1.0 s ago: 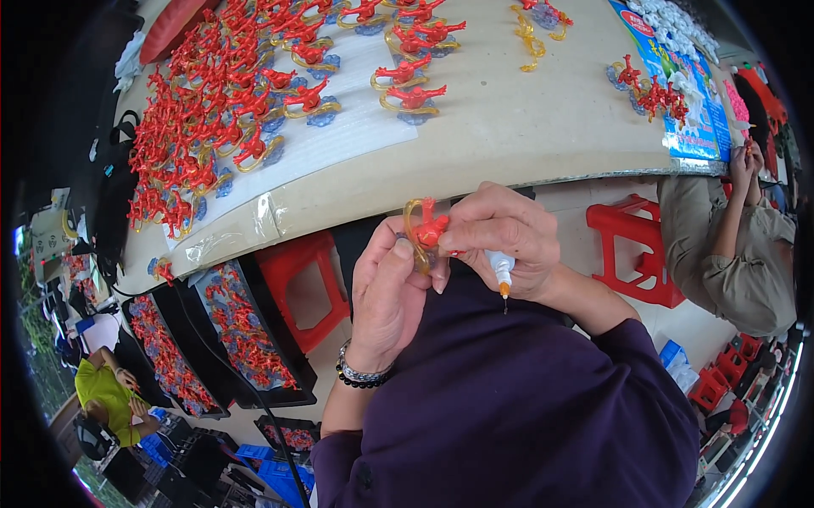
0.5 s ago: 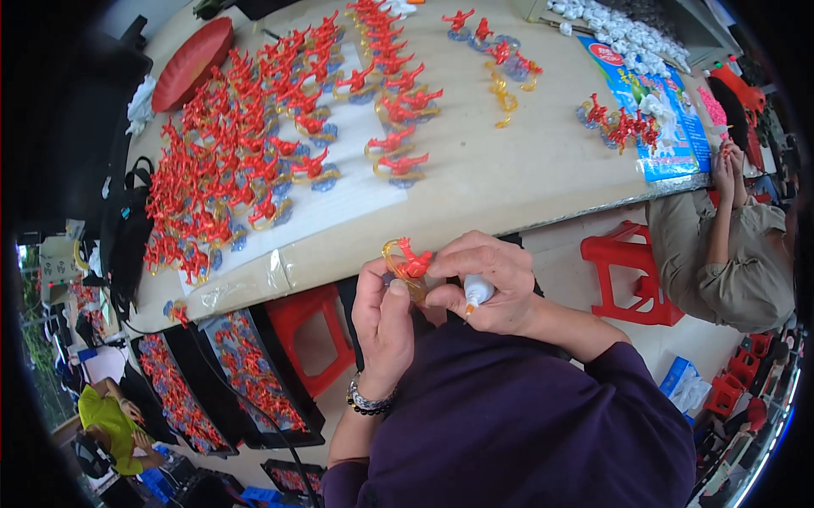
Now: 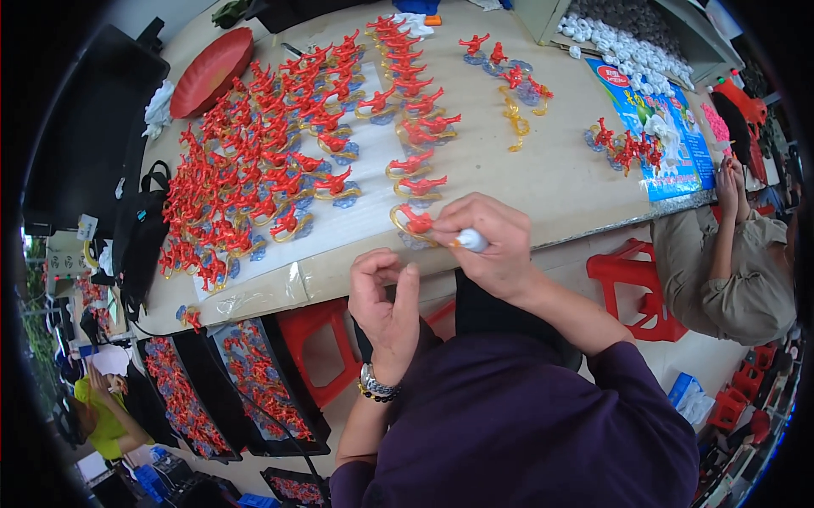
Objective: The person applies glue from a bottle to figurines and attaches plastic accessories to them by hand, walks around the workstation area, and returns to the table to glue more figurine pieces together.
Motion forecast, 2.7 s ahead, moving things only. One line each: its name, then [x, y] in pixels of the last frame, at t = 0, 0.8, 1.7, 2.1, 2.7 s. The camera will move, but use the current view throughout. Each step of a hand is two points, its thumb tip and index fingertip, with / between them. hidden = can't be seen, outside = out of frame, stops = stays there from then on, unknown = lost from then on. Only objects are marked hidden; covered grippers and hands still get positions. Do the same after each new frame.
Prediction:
red figurine with yellow ribbon and blue base: [415, 224] [383, 204] stops
white glue bottle with orange tip: [469, 240] [485, 209] [587, 70] [610, 77] [535, 59]
red figurine with blue base: [534, 91] [534, 91] [560, 76] [588, 82] hidden
left hand: [410, 268]/[384, 251] [392, 254]/[388, 233] [360, 258]/[359, 252] [366, 261]/[363, 257] [365, 265]/[365, 261]
right hand: [440, 230]/[448, 229] [480, 194]/[479, 184] [562, 77]/[566, 81] [593, 82]/[597, 87] [533, 73]/[540, 62]

